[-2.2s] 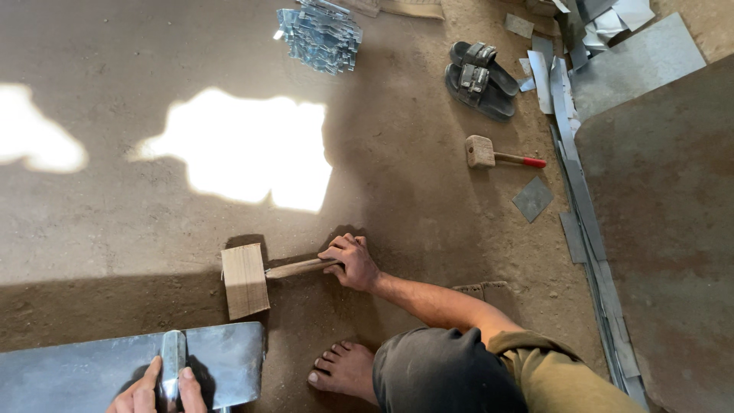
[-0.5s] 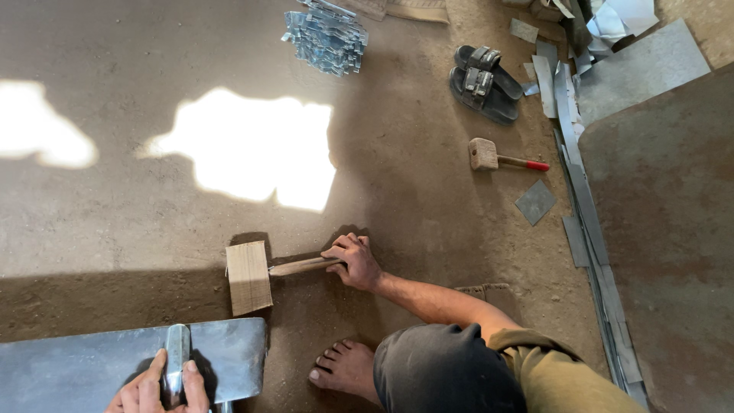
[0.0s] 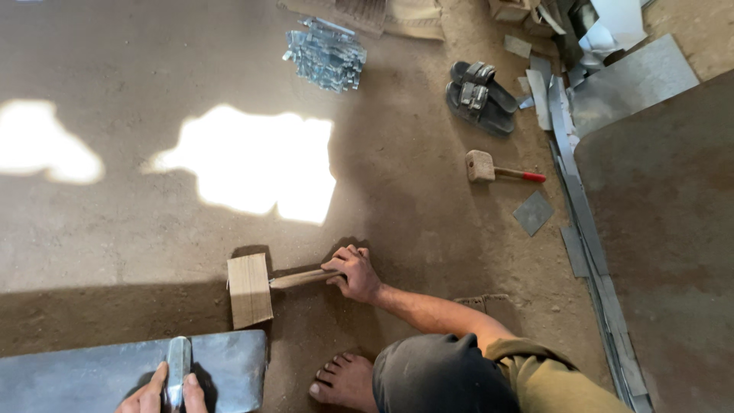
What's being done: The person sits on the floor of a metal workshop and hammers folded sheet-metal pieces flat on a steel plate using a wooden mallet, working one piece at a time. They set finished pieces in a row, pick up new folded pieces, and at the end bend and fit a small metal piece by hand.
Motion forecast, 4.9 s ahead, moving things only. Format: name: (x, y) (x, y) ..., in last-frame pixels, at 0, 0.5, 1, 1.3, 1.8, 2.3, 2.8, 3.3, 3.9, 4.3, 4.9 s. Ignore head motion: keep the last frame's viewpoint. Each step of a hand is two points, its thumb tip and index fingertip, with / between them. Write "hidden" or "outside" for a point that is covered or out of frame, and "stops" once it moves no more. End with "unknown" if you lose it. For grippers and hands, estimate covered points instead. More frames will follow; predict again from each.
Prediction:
right hand: (327, 281)/(322, 267) (327, 280)/(323, 266) (325, 279)/(322, 265) (324, 280)/(320, 265) (344, 285)/(338, 260) (471, 330)/(478, 301) (473, 327)/(481, 298) (480, 314)/(489, 284) (510, 243)/(503, 237) (573, 98)/(561, 109) outside

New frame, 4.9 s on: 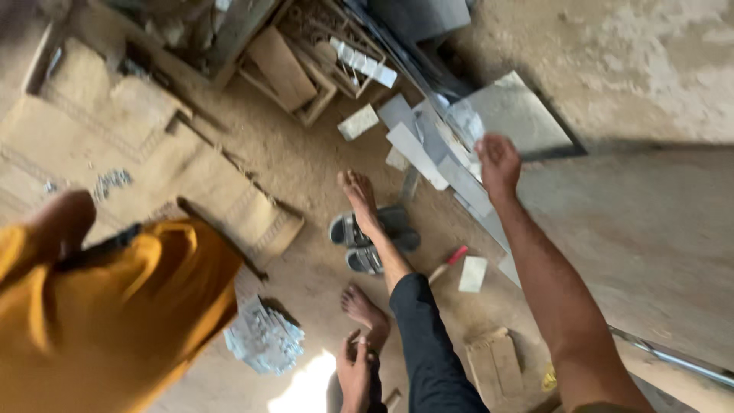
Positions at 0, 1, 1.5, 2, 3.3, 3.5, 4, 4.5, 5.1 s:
long shiny metal sheet: hidden outside outside (274, 21) (252, 53) (261, 53) (268, 44) (115, 64) hidden
left hand: (362, 332)/(361, 325) (311, 183)/(313, 171) (347, 45)/(337, 18) (305, 77)/(285, 41) (265, 109)/(272, 114) (267, 107)/(273, 112) (256, 100)/(272, 98) (296, 191)/(296, 198) (357, 140)/(351, 135)
right hand: (472, 127)/(480, 115) (484, 32)/(476, 37) (462, 41)/(461, 44) (336, 153)/(335, 143) (371, 102)/(377, 100) (374, 102)/(372, 102) (350, 84)/(352, 89) (397, 66)/(399, 53) (370, 21)/(374, 11)

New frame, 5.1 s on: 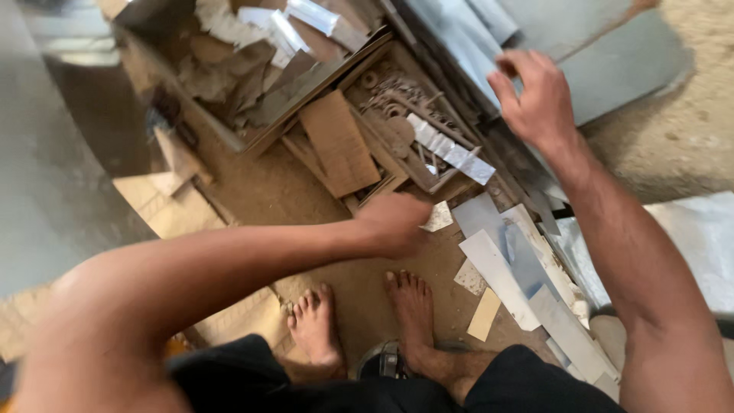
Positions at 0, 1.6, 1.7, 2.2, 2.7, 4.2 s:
small rectangular metal sheet: hidden (637, 18) (578, 53) (330, 115) (308, 132) (281, 91)
left hand: (428, 236)/(418, 226) (403, 135)/(414, 132) (380, 111)/(413, 103) (320, 151)/(307, 140) (287, 152)/(276, 138) (307, 185)/(290, 169)
right hand: (486, 69)/(493, 57) outside (673, 15)/(685, 20) (434, 175)/(446, 160) (492, 77)/(509, 74) (491, 104)/(521, 72)

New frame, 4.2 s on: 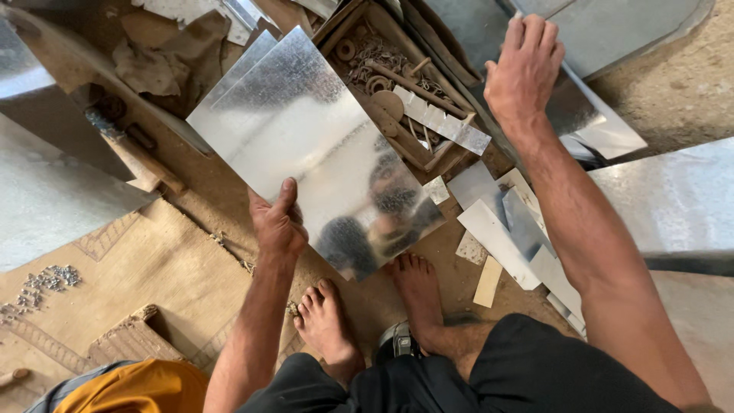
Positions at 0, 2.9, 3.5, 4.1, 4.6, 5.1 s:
small rectangular metal sheet: (319, 151) (330, 264) (337, 271) (344, 275) (329, 264) hidden
medium rectangular metal sheet: hidden (195, 122) (203, 107) (206, 104) (172, 84) hidden
small rectangular metal sheet: hidden (314, 153) (318, 170) (328, 173) (316, 162) hidden
long shiny metal sheet: hidden hidden hidden (574, 70) (530, 94) (330, 164)
left hand: (289, 177)/(266, 161) (239, 169)/(236, 157) (282, 173)/(237, 149) (288, 169)/(233, 141) (264, 161)/(229, 138) (277, 146)/(215, 136)
right hand: (479, 62)/(511, 21) (438, 165)/(452, 157) (533, 74)/(554, 54) (605, 13)/(655, 1) (582, 94)/(584, 111) (429, 197)/(432, 158)

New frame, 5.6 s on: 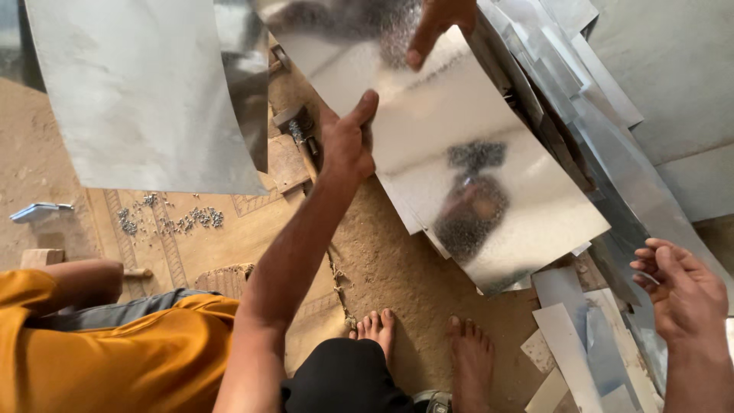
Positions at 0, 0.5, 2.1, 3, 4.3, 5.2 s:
left hand: (372, 99)/(325, 83) outside outside outside outside outside
right hand: (666, 253)/(653, 251) (629, 250)/(623, 248) (614, 397)/(596, 385) outside outside outside

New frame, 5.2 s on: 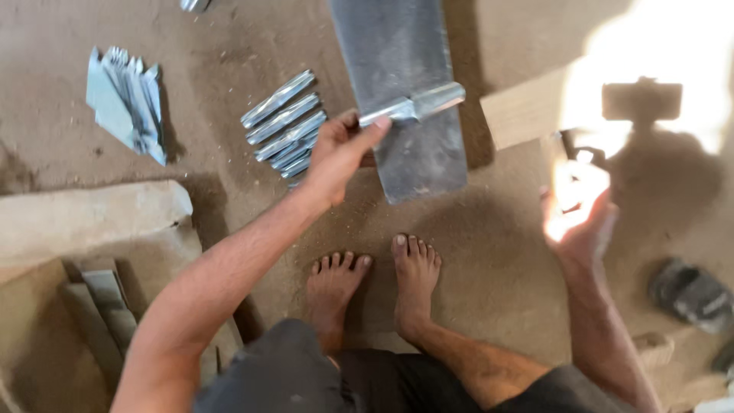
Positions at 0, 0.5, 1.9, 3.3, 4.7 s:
large wooden mallet: (541, 117) (456, 114) (505, 122) (471, 138) (494, 139)
folded metal strip: (411, 108) (396, 110) (390, 134) (383, 127) (386, 139)
left hand: (390, 120)/(391, 119) (394, 104)/(393, 116) (367, 138)/(359, 136) (365, 132)/(352, 129) (376, 138)/(365, 167)
right hand: (543, 184)/(572, 165) (488, 219)/(512, 192) (525, 232)/(526, 223) (501, 228)/(512, 205) (513, 237)/(524, 217)

